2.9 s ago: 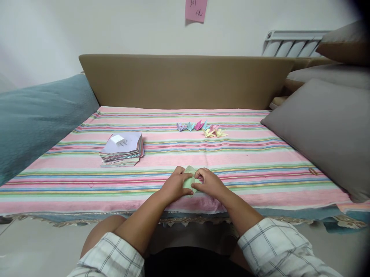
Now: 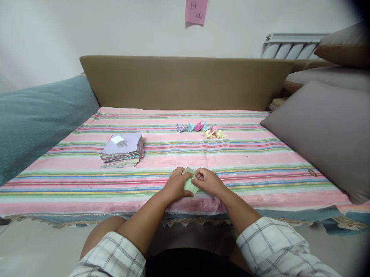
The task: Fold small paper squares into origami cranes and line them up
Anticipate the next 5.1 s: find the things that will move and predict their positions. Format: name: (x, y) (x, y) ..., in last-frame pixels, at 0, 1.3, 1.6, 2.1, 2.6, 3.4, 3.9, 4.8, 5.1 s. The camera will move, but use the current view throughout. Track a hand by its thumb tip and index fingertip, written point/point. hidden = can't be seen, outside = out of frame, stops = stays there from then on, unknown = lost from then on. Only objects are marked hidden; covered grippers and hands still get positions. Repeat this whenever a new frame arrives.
left hand: (192, 197)/(194, 178) (192, 197)/(194, 174) (192, 197)/(193, 171) (186, 176)/(190, 168) (184, 172)/(190, 165) (185, 171)/(189, 164) (187, 170)/(190, 163) (184, 169)/(188, 163) (183, 169)/(188, 165)
right hand: (193, 181)/(195, 179) (193, 181)/(195, 177) (194, 182)/(196, 174) (193, 181)/(192, 173) (193, 182)/(190, 170) stops

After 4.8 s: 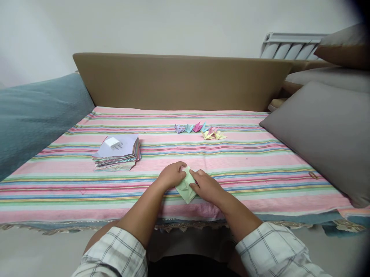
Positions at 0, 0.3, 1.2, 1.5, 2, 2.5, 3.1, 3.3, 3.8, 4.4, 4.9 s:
left hand: (182, 173)/(187, 166) (181, 173)/(186, 168) (180, 175)/(185, 168) (180, 175)/(184, 170) (179, 176)/(184, 168) (180, 178)/(185, 172) (184, 175)/(183, 170) (184, 177)/(182, 176) (178, 191)/(184, 181) (181, 189)/(185, 180) (186, 186)/(185, 177)
right hand: (191, 184)/(189, 170) (191, 184)/(189, 170) (191, 187)/(187, 169) (191, 187)/(187, 171) (191, 187)/(188, 169) (191, 186)/(188, 169) (192, 186)/(184, 177) (192, 187)/(183, 179) (191, 186)/(185, 188) (191, 186)/(186, 191) (191, 186)/(184, 186)

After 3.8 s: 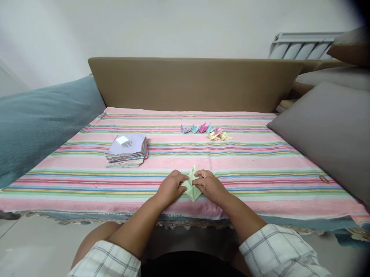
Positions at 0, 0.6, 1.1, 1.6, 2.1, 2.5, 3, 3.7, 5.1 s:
left hand: (184, 188)/(189, 179) (187, 186)/(191, 178) (192, 184)/(191, 175) (189, 184)/(192, 178) (190, 185)/(192, 178) (190, 186)/(192, 177) (193, 188)/(193, 175) (193, 189)/(193, 178) (191, 191)/(196, 189)
right hand: (196, 184)/(190, 186) (196, 184)/(191, 188) (196, 184)/(190, 184) (199, 186)/(191, 188) (193, 192)/(191, 187) (192, 193)/(191, 183) (193, 188)/(190, 178) (194, 189)/(191, 169) (195, 194)/(192, 188)

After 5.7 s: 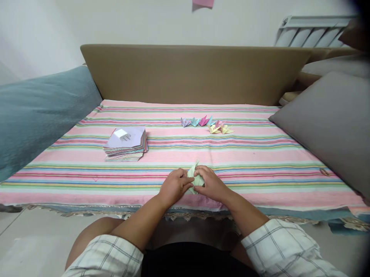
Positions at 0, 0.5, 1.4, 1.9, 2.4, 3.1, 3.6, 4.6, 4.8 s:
left hand: (192, 184)/(195, 180) (192, 184)/(195, 180) (193, 186)/(195, 180) (193, 187)/(194, 174) (192, 187)/(192, 173) (193, 187)/(192, 176) (192, 187)/(192, 172) stops
right hand: (195, 187)/(194, 177) (196, 189)/(195, 175) (200, 184)/(197, 181) (198, 182)/(195, 180) (196, 173)/(196, 169) (194, 169)/(195, 167) (194, 167)/(196, 166) (195, 164)/(194, 163) (195, 162)/(195, 165)

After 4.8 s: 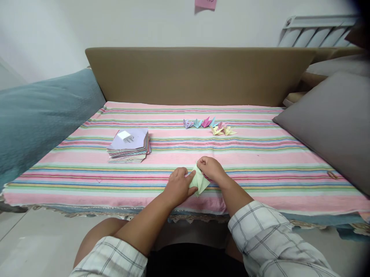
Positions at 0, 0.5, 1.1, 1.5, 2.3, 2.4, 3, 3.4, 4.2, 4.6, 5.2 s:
light green origami paper: (199, 181) (199, 181) (198, 180) (198, 180) (197, 181) (198, 180) (198, 178) (198, 178) (196, 173) stops
left hand: (195, 189)/(196, 172) (195, 189)/(195, 172) (196, 188)/(195, 171) (196, 187)/(195, 172) (199, 195)/(194, 172) (199, 195)/(194, 172) (198, 194)/(205, 180) (200, 197)/(203, 185) (199, 183)/(198, 180) (200, 182)/(200, 180) (197, 184)/(202, 178)
right hand: (199, 164)/(198, 167) (195, 166)/(197, 165) (202, 178)/(200, 171) (201, 180)/(198, 174) (200, 191)/(198, 174) (201, 188)/(198, 174) (203, 178)/(200, 175) (205, 179)/(200, 179) (203, 171)/(202, 163) (207, 171)/(205, 168) (207, 169)/(205, 172)

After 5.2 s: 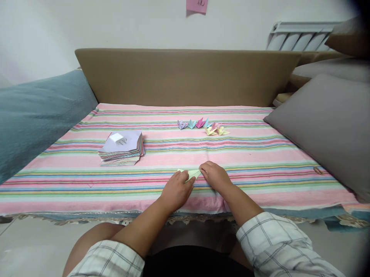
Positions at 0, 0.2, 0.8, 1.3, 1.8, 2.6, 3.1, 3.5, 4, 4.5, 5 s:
left hand: (192, 185)/(196, 178) (193, 187)/(197, 178) (193, 188)/(197, 178) (194, 189)/(197, 179) (194, 189)/(197, 179) (193, 195)/(194, 182) (191, 197)/(193, 183) (191, 197)/(194, 183) (191, 197)/(196, 183) (191, 197)/(196, 183) (188, 200)/(191, 185)
right hand: (201, 170)/(200, 172) (203, 169)/(201, 172) (203, 170)/(197, 171) (205, 168)/(200, 167) (194, 189)/(195, 171) (192, 199)/(190, 172) (197, 201)/(191, 180) (198, 199)/(192, 179) (205, 182)/(206, 169) (190, 200)/(189, 173) (191, 190)/(188, 174)

